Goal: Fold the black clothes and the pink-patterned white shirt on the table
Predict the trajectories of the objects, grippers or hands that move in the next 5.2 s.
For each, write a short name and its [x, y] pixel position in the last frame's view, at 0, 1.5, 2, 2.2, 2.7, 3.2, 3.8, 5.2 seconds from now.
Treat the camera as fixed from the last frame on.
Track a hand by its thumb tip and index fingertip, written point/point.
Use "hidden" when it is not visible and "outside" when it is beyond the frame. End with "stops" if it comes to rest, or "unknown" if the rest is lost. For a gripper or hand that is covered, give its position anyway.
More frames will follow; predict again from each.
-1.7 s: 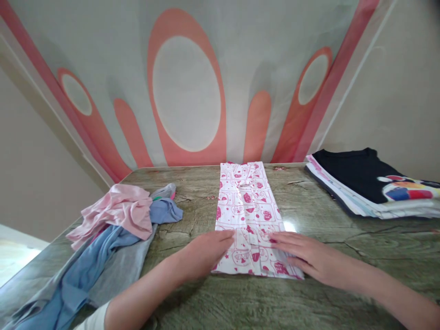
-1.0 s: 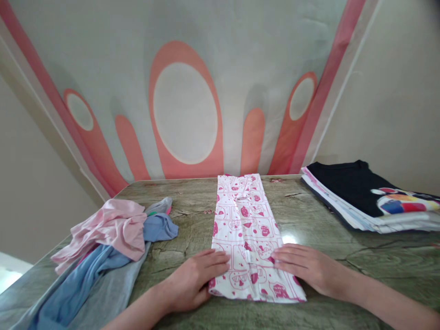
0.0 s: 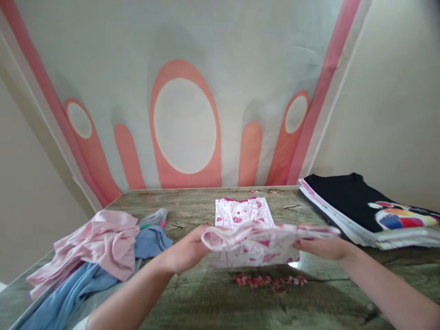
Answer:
pink-patterned white shirt: [251, 237] [249, 223] [249, 222] [249, 220] [248, 222] [247, 217] [247, 217] [246, 212]
left hand: [227, 239]/[242, 237] [227, 207]/[226, 197] [224, 203]/[227, 198] [222, 201]/[227, 196] [224, 203]/[226, 196] [262, 231]/[258, 216] [265, 241]/[260, 223] [234, 189]/[229, 184]
right hand: [293, 246]/[281, 247] [266, 206]/[266, 205] [264, 196]/[264, 191] [265, 195]/[265, 190] [263, 195]/[264, 191] [253, 201]/[249, 195] [248, 204]/[248, 196] [260, 191]/[262, 181]

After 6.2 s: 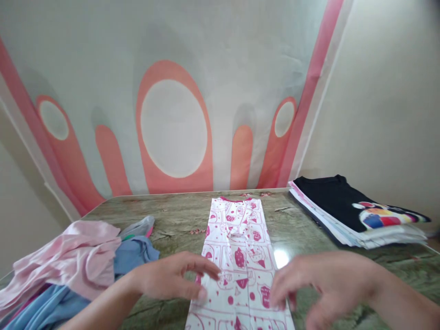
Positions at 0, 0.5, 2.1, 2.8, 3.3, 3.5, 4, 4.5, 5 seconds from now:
pink-patterned white shirt: [238, 255] [238, 255] [241, 243] [242, 238] [240, 240] [240, 240] [238, 240] [235, 239] [239, 249]
left hand: [205, 301]/[220, 275] [236, 239]/[229, 220] [208, 208]/[205, 203] [230, 196]/[233, 199] unknown
right hand: outside/[276, 317] [251, 213]/[251, 203] [240, 214]/[239, 215] [250, 199]/[247, 196] [249, 204]/[248, 196] [247, 206]/[246, 198] unknown

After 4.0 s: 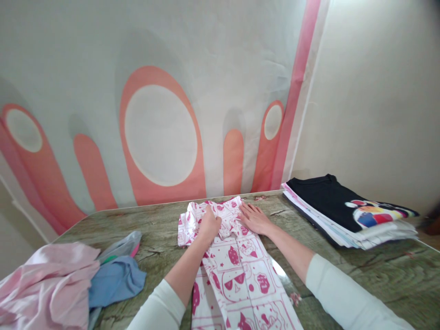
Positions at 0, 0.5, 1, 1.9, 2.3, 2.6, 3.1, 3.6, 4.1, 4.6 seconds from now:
pink-patterned white shirt: [232, 256] [228, 258] [231, 271] stops
left hand: [217, 218]/[210, 205] [227, 219]/[226, 210] [238, 228]/[240, 222] [240, 230]/[241, 220] [238, 233]/[244, 229] [234, 239]/[247, 234] [233, 235]/[243, 227] [225, 227]/[235, 221] [210, 220]/[220, 214] [211, 221]/[221, 214]

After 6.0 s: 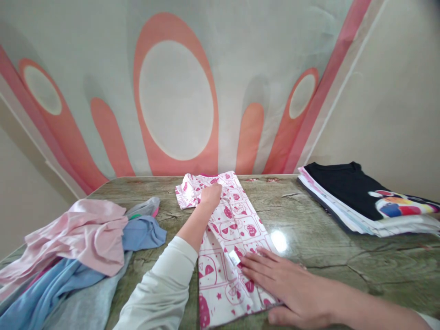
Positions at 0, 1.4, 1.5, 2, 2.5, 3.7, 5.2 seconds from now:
left hand: [215, 193]/[219, 191] [214, 196]/[218, 194] [211, 194]/[214, 190] [211, 188]/[208, 188] [207, 184]/[210, 181] [231, 196]/[226, 186] [222, 208]/[223, 209]
right hand: [270, 323]/[241, 270] [236, 213]/[234, 198] [234, 214]/[231, 198] [232, 218]/[228, 201] [232, 219]/[227, 202] [226, 184]/[224, 178] [235, 216]/[230, 201]

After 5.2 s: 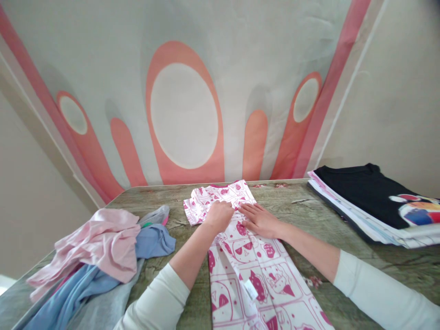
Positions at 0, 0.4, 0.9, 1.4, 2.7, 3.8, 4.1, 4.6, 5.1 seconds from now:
left hand: [230, 216]/[231, 217] [227, 215]/[229, 215] [227, 206]/[230, 206] [218, 202]/[219, 202] [214, 192]/[216, 191] [219, 197]/[215, 190] [226, 197]/[225, 196] [238, 205]/[236, 202] [236, 205]/[236, 201]

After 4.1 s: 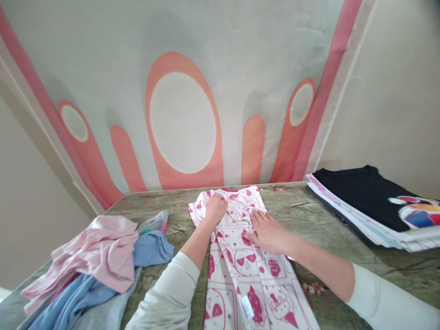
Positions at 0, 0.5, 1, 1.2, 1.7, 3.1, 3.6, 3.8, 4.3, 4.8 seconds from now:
pink-patterned white shirt: [239, 252] [244, 252] [244, 254] [244, 254] [244, 252] [249, 251] stops
left hand: [225, 202]/[224, 201] [237, 209]/[235, 206] [236, 209]/[236, 206] [235, 209]/[237, 209] [236, 204]/[237, 207] [265, 226]/[255, 206] [259, 219]/[252, 204] [259, 219]/[251, 203] unknown
right hand: [244, 235]/[250, 215] [256, 193]/[255, 198] [251, 195]/[251, 196] [252, 194]/[251, 196] [255, 191]/[253, 189] [270, 201]/[270, 192] [272, 238]/[268, 219] [271, 253]/[266, 227] [295, 316]/[284, 265] [287, 313]/[277, 263]

